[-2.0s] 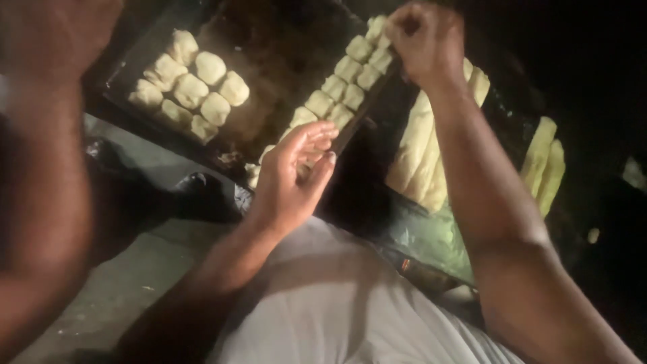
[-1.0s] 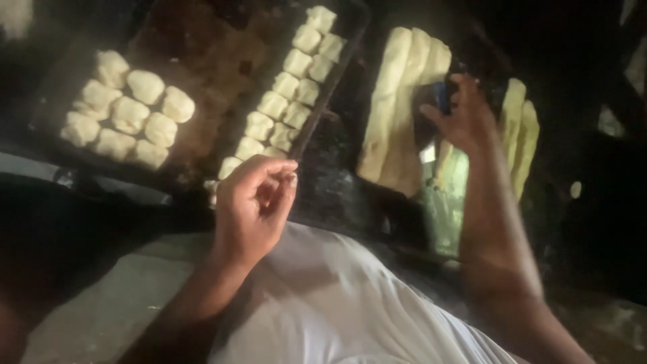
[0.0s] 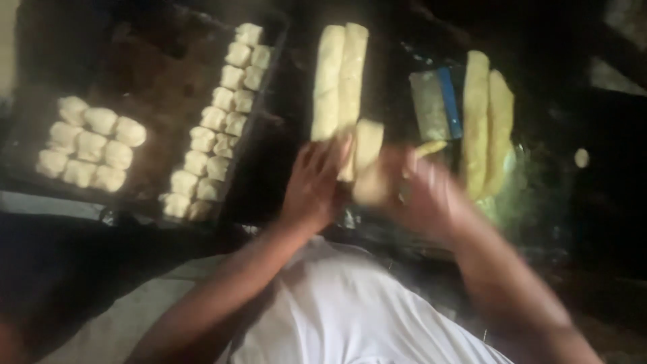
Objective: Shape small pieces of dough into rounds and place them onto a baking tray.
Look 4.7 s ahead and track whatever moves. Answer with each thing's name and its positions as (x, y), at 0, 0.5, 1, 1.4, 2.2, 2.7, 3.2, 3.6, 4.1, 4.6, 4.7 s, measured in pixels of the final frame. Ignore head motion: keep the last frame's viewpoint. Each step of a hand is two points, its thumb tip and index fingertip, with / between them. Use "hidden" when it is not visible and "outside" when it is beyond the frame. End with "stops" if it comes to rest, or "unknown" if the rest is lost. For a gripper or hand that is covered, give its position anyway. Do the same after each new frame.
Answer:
blue-handled dough scraper: (437, 103) (437, 103) (437, 103) (437, 103) (437, 103) (437, 103) (437, 103) (437, 103) (449, 77) (466, 203) (447, 236)
long dough log: (369, 162) (446, 230) (513, 232) (548, 229) (544, 251) (532, 270) (527, 277) (552, 286) (534, 236) stops
left hand: (350, 177)/(346, 143) (327, 205)/(333, 200) (387, 220)/(396, 210) (418, 231)/(417, 213) (429, 238)/(433, 223) (424, 237)/(425, 226) (411, 237)/(410, 226) (383, 221)/(384, 211) (352, 220)/(351, 203) (377, 218)/(376, 203) (393, 218)/(395, 200)
right hand: (386, 193)/(392, 156) (542, 244)/(544, 227) (616, 235)/(604, 227) (582, 249)/(583, 227) (511, 251)/(521, 226) (448, 263)/(464, 237) (419, 266)/(429, 241) (384, 275)/(394, 236) (437, 98)/(474, 54) (468, 198)/(480, 167) (456, 226)/(484, 202)

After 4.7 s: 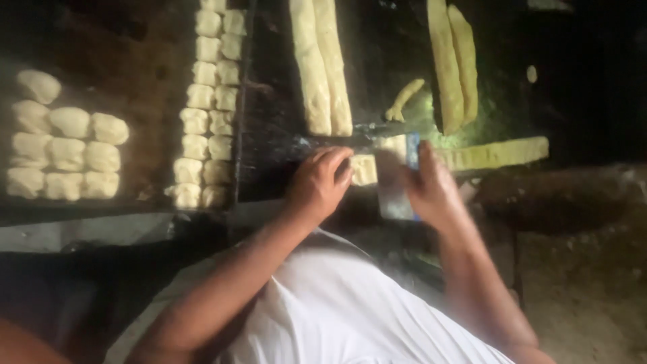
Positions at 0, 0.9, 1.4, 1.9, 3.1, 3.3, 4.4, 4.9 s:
blue-handled dough scraper: (400, 176) (503, 165) (523, 139) (554, 128) (460, 99) stops
long dough log: (451, 159) (532, 162) (560, 122) hidden hidden hidden hidden hidden
small dough piece: hidden (372, 169) (372, 169) (372, 169) (262, 179) (260, 188) (286, 182) (274, 184)
left hand: (350, 170)/(349, 151) (371, 164)/(371, 151) (372, 158)/(372, 145) (378, 153)/(379, 141) (262, 191)/(266, 173) (255, 206)/(264, 190) (279, 197)/(284, 183) (267, 199)/(264, 194)
right hand: (411, 165)/(433, 137) (501, 157)/(506, 137) (540, 132)/(546, 124) (574, 117)/(583, 111) (279, 191)/(271, 180) (256, 188)/(249, 171) (290, 185)/(281, 182) (275, 192)/(250, 180)

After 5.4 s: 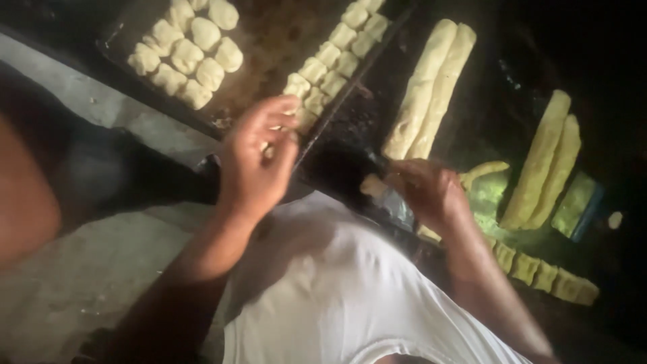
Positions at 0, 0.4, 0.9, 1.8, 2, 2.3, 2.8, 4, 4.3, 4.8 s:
small dough piece: (373, 185) (338, 160) (258, 147) (205, 115) stops
small dough piece: hidden hidden hidden (421, 225) (414, 197) (408, 187) (406, 181) (376, 149) (393, 158) (365, 159)
thin dough scrap: (483, 170) (483, 170) (483, 170) (483, 170) (483, 170) (483, 170) (483, 170) (479, 168) (455, 167) (455, 167)
left hand: (293, 140)/(295, 102) (187, 126)/(180, 99) (218, 136)/(224, 111) (393, 204)/(397, 177) (413, 209)/(411, 188) (402, 182)/(413, 185) (397, 196)/(384, 194) (375, 158)/(378, 131) (391, 168)/(395, 142) (367, 172)/(370, 148)
right hand: (389, 172)/(381, 175) (340, 161)/(339, 144) (276, 140)/(261, 112) (426, 235)/(434, 226) (428, 209)/(426, 185) (389, 216)/(413, 182) (404, 186)/(398, 163) (469, 183)/(469, 177) (417, 221)/(412, 216) (382, 181)/(387, 173)

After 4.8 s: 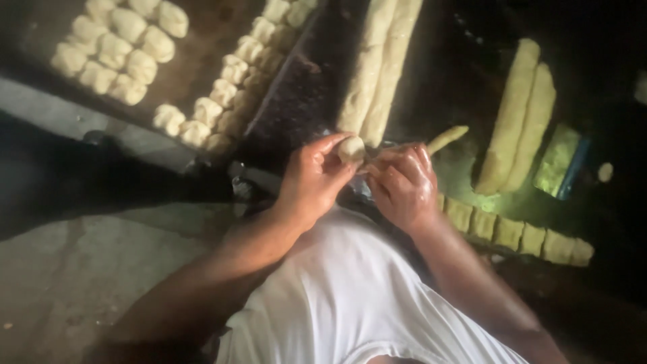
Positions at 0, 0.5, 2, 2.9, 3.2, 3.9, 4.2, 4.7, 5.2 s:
small dough piece: (352, 151) (274, 154) (197, 101) stops
small dough piece: hidden hidden (444, 218) (487, 153) (507, 177) (461, 181) (454, 186) (393, 189) (313, 149)
left hand: (356, 164)/(358, 139) (244, 157)/(222, 112) (310, 126)/(312, 100) (474, 152)/(484, 146) (479, 175)/(489, 166) (445, 173)/(454, 182) (445, 185)/(441, 184) (393, 187)/(399, 177) (314, 148)/(320, 125)
right hand: (374, 171)/(377, 163) (269, 147)/(261, 142) (444, 227)/(449, 222) (447, 179)/(445, 171) (519, 201)/(518, 189) (436, 193)/(448, 184) (446, 172)/(444, 163) (410, 186)/(406, 181) (343, 149)/(343, 145)

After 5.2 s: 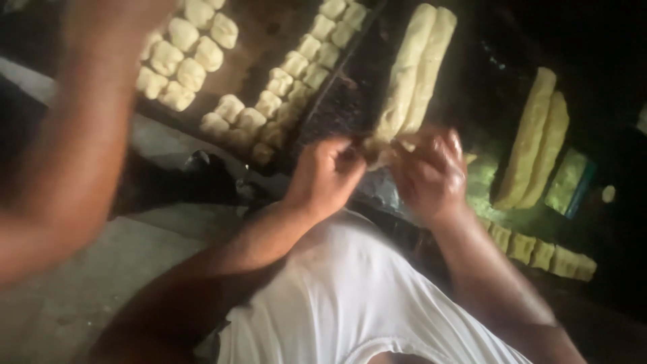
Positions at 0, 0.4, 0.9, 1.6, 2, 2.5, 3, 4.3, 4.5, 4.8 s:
small dough piece: (378, 152) (305, 125) hidden hidden (245, 81) stops
small dough piece: (496, 238) (496, 238) (496, 238) (496, 238) (461, 236) (469, 145) (461, 171) (429, 184) (435, 174) (427, 170)
left hand: (362, 150)/(368, 128) (279, 129)/(260, 87) (239, 96)/(244, 96) (235, 89)/(255, 85) (371, 141)/(377, 130) (477, 157)/(485, 139) (466, 171)/(471, 160) (442, 202)/(451, 147) (448, 183)/(462, 171) (451, 182)/(455, 167)
right hand: (389, 152)/(392, 149) (314, 127)/(315, 112) (315, 70)/(306, 68) (520, 205)/(515, 196) (482, 246)/(490, 240) (460, 180)/(465, 171) (500, 211)/(495, 199) (447, 175)/(454, 161) (468, 198)/(471, 182) (447, 202)/(453, 198)

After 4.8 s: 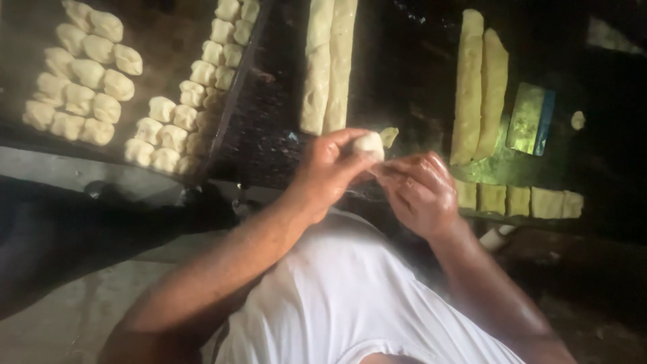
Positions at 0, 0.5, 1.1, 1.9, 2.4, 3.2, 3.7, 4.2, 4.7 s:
small dough piece: (368, 148) (382, 106) (390, 127) (305, 166) (291, 168) (201, 108) (180, 105) (159, 102) (159, 102)
small dough piece: (465, 195) (465, 195) (465, 195) (465, 195) (465, 195) (465, 195) (478, 199) (488, 203) (317, 145)
left hand: (374, 157)/(379, 139) (394, 113)/(389, 90) (396, 132)/(397, 113) (284, 167)/(281, 135) (158, 172)/(152, 150) (142, 131)/(132, 104) (178, 115)/(190, 98) (312, 130)/(317, 103) (319, 154)/(320, 138)
right hand: (379, 177)/(380, 171) (388, 149)/(396, 143) (423, 158)/(424, 132) (316, 174)/(298, 161) (279, 166)/(286, 157) (195, 94)/(185, 77) (420, 140)/(412, 130) (494, 206)/(502, 198) (395, 142)/(396, 131)

